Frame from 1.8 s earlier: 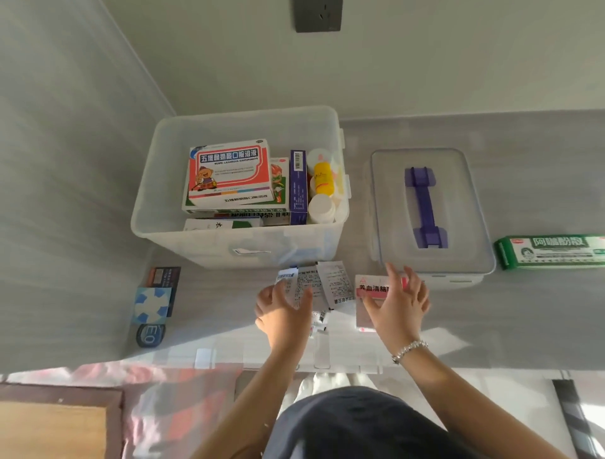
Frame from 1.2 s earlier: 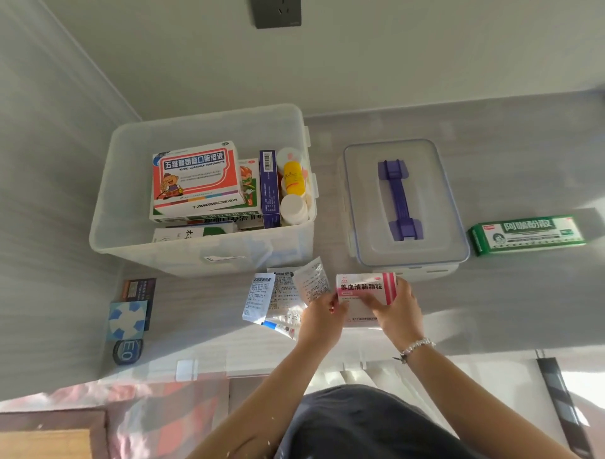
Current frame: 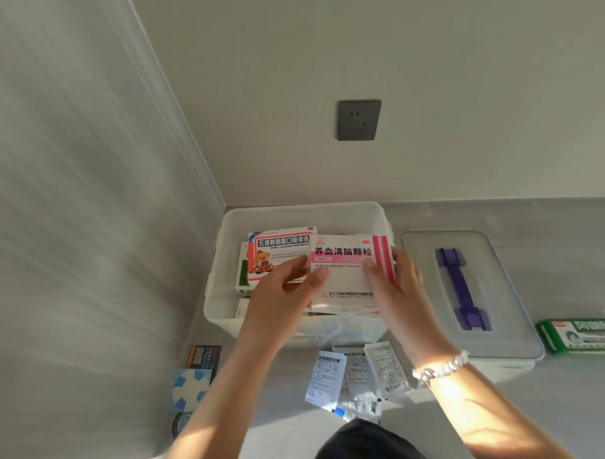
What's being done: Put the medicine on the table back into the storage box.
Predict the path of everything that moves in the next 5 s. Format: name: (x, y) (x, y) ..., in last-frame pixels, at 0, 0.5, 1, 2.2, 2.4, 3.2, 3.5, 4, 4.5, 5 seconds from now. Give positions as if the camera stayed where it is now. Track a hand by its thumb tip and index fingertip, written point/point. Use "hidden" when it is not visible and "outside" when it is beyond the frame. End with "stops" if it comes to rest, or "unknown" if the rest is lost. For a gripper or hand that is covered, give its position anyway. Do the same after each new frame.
pink and white medicine box: (351, 274) (282, 247) (273, 241) (279, 246) (277, 247) (273, 277) (274, 234) (270, 247) stops
red and white medicine box with cartoon bear: (281, 254) (281, 254) (281, 254) (274, 271) (274, 274) (270, 310) (274, 295) stops
left hand: (327, 266)/(326, 255) (259, 238)/(269, 236) (257, 236)/(263, 229) (261, 235)/(265, 235) (261, 238)/(265, 236) (259, 258)/(264, 259) (260, 230)/(264, 225) (264, 253)/(239, 223) (304, 304)/(322, 303) (330, 371)/(316, 355)
right hand: (368, 258)/(370, 248) (295, 240)/(300, 238) (286, 234)/(296, 226) (291, 236)/(304, 230) (288, 238)/(302, 232) (284, 270)/(293, 279) (283, 228)/(288, 225) (277, 244)/(285, 256) (321, 294)/(316, 287) (379, 375)/(390, 357)

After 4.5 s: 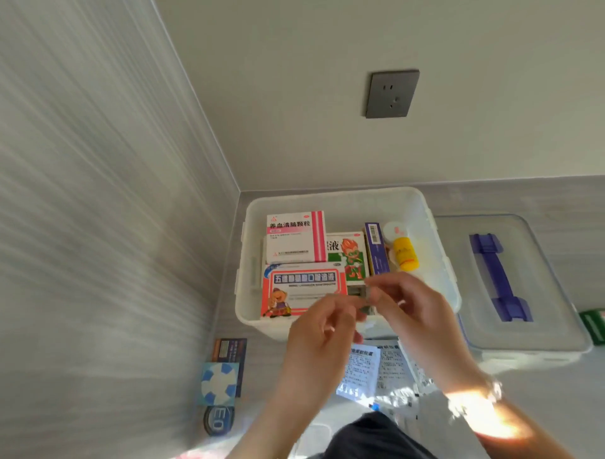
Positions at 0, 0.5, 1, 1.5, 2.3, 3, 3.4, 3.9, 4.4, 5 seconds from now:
bunch of medicine sachets: (386, 374) (392, 372) (391, 373) (392, 382) (515, 371) (411, 251) (357, 237) (359, 246) (352, 246) (352, 246)
left hand: (348, 305)/(370, 305) (364, 366)/(347, 349) (385, 370)/(356, 367) (399, 369)/(382, 374) (542, 376)/(503, 338) (417, 235)/(403, 228) (361, 225)/(350, 228) (360, 240)/(339, 211) (435, 239)/(440, 225) (482, 317)/(450, 298)
right hand: (367, 294)/(361, 286) (416, 371)/(426, 351) (397, 368)/(417, 365) (402, 378)/(407, 368) (541, 365)/(534, 357) (439, 240)/(435, 249) (370, 224)/(379, 235) (372, 233)/(387, 209) (471, 252)/(468, 239) (544, 339)/(563, 326)

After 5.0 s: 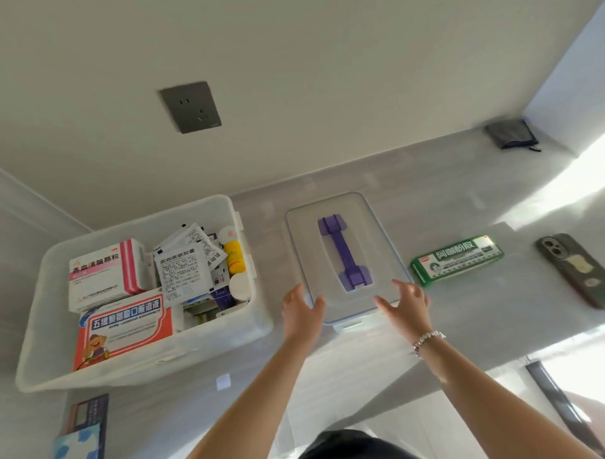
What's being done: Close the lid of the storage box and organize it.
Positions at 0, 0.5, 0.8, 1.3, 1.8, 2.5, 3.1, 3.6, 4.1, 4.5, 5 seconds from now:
clear lid with purple handle: (345, 255) (347, 255) (352, 248) (336, 194) (176, 212) (135, 265) (148, 273) (159, 269) (157, 272) stops
left hand: (321, 296)/(300, 284) (321, 294)/(307, 289) (329, 286)/(324, 279) (299, 260)/(288, 233) (144, 301)/(118, 264) (80, 333)/(92, 359) (44, 365)/(2, 395) (26, 316)/(14, 308) (37, 303)/(59, 303) (43, 299)/(58, 309) (114, 242)/(107, 218)
right hand: (374, 297)/(392, 280) (381, 290)/(409, 270) (393, 288)/(411, 271) (394, 259)/(417, 227) (265, 242)/(257, 229) (217, 214)/(216, 213) (215, 215)/(238, 195) (230, 230)/(250, 215) (235, 231)/(239, 251) (233, 230)/(242, 254) (168, 312)/(204, 245)

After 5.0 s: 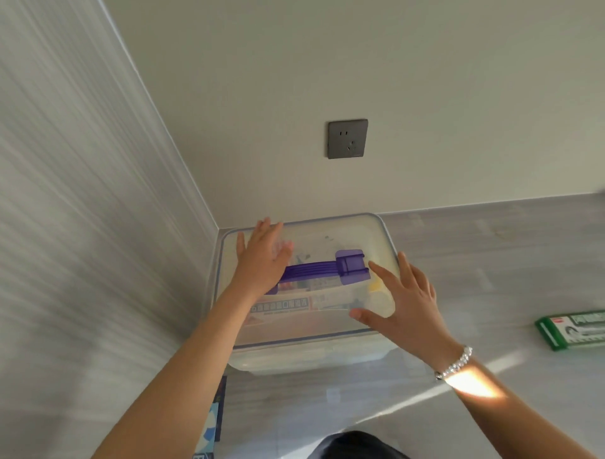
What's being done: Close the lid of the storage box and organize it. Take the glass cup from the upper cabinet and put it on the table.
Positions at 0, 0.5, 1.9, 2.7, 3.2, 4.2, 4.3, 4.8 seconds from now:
red and white medicine box with cartoon bear: (280, 311) (280, 311) (280, 311) (280, 311) (276, 286) (275, 290) (275, 290) hidden
clear lid with purple handle: (310, 274) (309, 274) (307, 275) (309, 275) (305, 251) (304, 239) stops
large translucent storage box: (310, 300) (310, 300) (310, 300) (310, 300) (306, 276) (309, 266) stops
left hand: (288, 241)/(280, 219) (327, 225)/(305, 229) (304, 222)/(279, 240) (251, 272)/(229, 252) (248, 256)/(244, 251) (295, 83)/(317, 65) outside unknown
right hand: (355, 311)/(370, 258) (347, 345)/(366, 266) (363, 345)/(384, 263) (376, 286)/(391, 256) (367, 252)/(369, 241) (340, 83)/(327, 46) outside unknown

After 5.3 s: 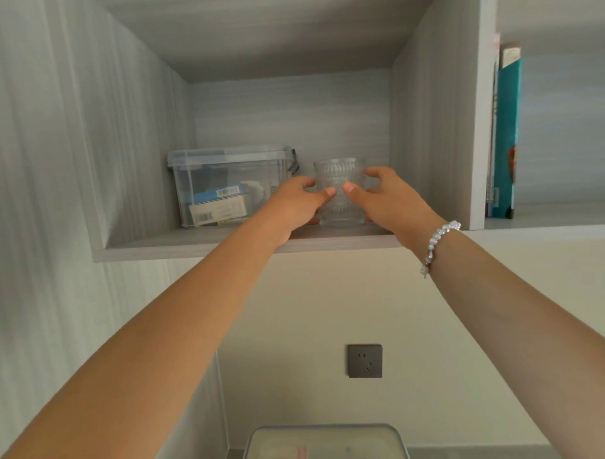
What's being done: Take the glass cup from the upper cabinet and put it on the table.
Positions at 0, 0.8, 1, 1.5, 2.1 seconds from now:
clear ribbed glass cup: (340, 192) (531, 303) outside outside outside
left hand: (336, 188)/(316, 180) (537, 303)/(475, 250) outside/(538, 357) outside outside
right hand: (340, 179)/(361, 167) (590, 310)/(549, 246) outside outside outside

